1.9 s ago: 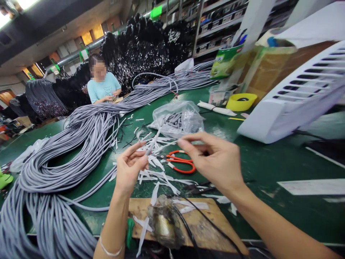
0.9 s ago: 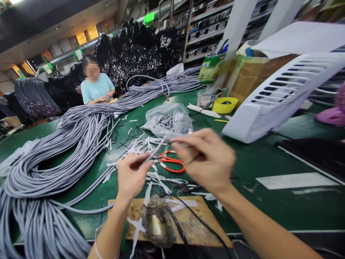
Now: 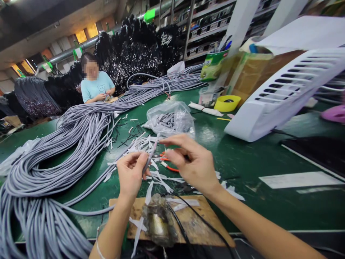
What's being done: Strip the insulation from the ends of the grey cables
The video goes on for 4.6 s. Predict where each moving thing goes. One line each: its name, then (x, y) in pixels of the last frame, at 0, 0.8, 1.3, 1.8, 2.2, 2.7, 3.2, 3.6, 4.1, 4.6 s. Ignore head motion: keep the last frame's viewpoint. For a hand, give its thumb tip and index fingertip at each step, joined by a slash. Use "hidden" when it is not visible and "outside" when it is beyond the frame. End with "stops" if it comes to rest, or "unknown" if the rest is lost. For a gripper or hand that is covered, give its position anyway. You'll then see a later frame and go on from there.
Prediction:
grey cable: (149, 160) (150, 154) (141, 159) (140, 157) (144, 157) (151, 161) (155, 162) (148, 156) (148, 155) (151, 156)
thin black sleeve: (187, 158) (172, 157) (175, 159) (177, 161) (177, 169) (178, 158) (178, 148) hidden hidden hidden
left hand: (150, 152)/(149, 159) (154, 155)/(154, 153) (147, 155)/(155, 160) (132, 145)/(147, 153) (148, 155)/(153, 154) (152, 161)/(157, 159) (152, 165)/(159, 163) (144, 159)/(148, 152) (144, 159)/(149, 154) (146, 158)/(151, 158)
right hand: (163, 149)/(160, 146) (159, 146)/(156, 150) (167, 129)/(163, 132) (159, 148)/(160, 157) (158, 152)/(159, 158) (159, 153)/(172, 165) (154, 149)/(163, 165) (153, 153)/(160, 161) (160, 147)/(160, 151) (161, 150)/(161, 156)

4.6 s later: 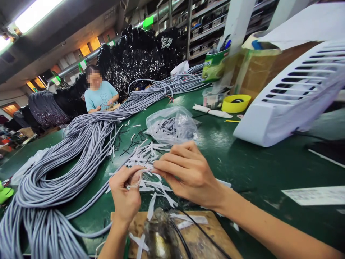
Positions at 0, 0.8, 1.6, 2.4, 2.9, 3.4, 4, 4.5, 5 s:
grey cable: (146, 170) (141, 166) (141, 171) (148, 173) (134, 168) (139, 174) (140, 170) (124, 164) (129, 164)
left hand: (141, 171)/(147, 171) (137, 167)/(142, 166) (140, 171)/(146, 176) (148, 173)/(153, 172) (133, 162)/(142, 164) (131, 160)/(145, 170) (139, 169)/(142, 165) (126, 161)/(130, 163) (132, 159)/(133, 160)
right hand: (154, 164)/(156, 170) (157, 165)/(148, 163) (156, 172)/(148, 170) (155, 166)/(154, 171) (149, 166)/(148, 163) (147, 162)/(153, 168) (145, 180)/(158, 195) (140, 184)/(153, 193) (152, 164)/(160, 171)

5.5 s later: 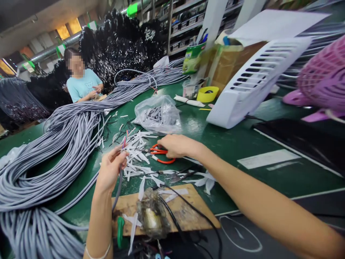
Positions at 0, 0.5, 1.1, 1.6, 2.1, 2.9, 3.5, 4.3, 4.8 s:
grey cable: (123, 151) (126, 155) (114, 159) (116, 159) (133, 153) (126, 155) (128, 160) (135, 158) (127, 157)
small dark snips: (181, 176) (178, 176) (132, 142) (127, 149) (143, 149) (148, 149) (149, 150) (153, 145) (154, 140)
thin black sleeve: hidden hidden hidden hidden hidden hidden hidden (140, 142) (132, 140)
left hand: (129, 151)/(129, 146) (130, 156)/(129, 150) (118, 149)/(123, 155) (120, 151)/(126, 158) (139, 154)/(138, 150) (131, 148)/(133, 151) (129, 145)/(130, 150) (138, 151)/(135, 154) (131, 153)/(121, 149)
right hand: (169, 151)/(161, 149) (190, 172)/(183, 172) (128, 146)/(132, 142) (125, 149)/(129, 149) (133, 145)/(143, 155) (132, 150)/(138, 158) (134, 149)/(138, 156) (135, 143)/(144, 153) (138, 142)/(141, 153)

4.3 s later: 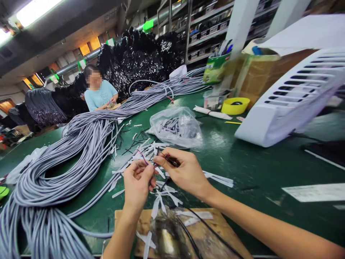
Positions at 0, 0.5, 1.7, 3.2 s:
grey cable: (150, 171) (142, 169) (133, 164) (143, 174)
red-handled scissors: hidden hidden (163, 159) (169, 175)
small dark snips: (171, 160) (173, 154) (176, 189) (176, 189)
thin black sleeve: (157, 155) (148, 152) (137, 146) (152, 158)
left hand: (155, 164)/(150, 167) (147, 166)/(137, 160) (138, 159)/(140, 165) (149, 172)/(145, 188)
right hand: (152, 156)/(160, 167) (154, 155)/(157, 166) (150, 159)/(157, 158) (156, 168)/(164, 173)

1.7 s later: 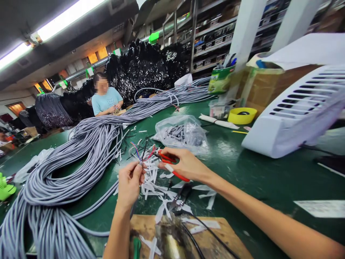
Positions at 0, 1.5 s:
grey cable: (140, 167) (150, 177)
red-handled scissors: (170, 164) (175, 180)
thin black sleeve: (144, 150) (159, 162)
left hand: (146, 162)/(146, 168) (156, 175)/(152, 190)
right hand: (156, 163)/(163, 163) (162, 172)/(170, 178)

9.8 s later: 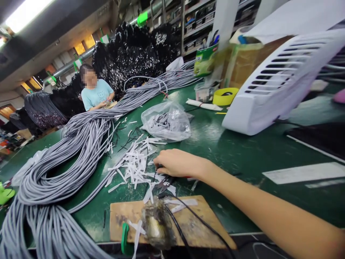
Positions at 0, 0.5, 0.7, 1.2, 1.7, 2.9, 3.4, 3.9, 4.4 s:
grey cable: (107, 180) (107, 180) (107, 180) (115, 161) (116, 145) (144, 162) (134, 157) (136, 158) (137, 159)
right hand: (159, 170)/(159, 169) (161, 170)/(160, 169) (161, 169)/(160, 170) (152, 173)/(148, 175) (152, 163)/(154, 166) (137, 154)/(147, 161) (143, 154)/(146, 162) (141, 158)/(149, 169) (141, 160)/(145, 166)

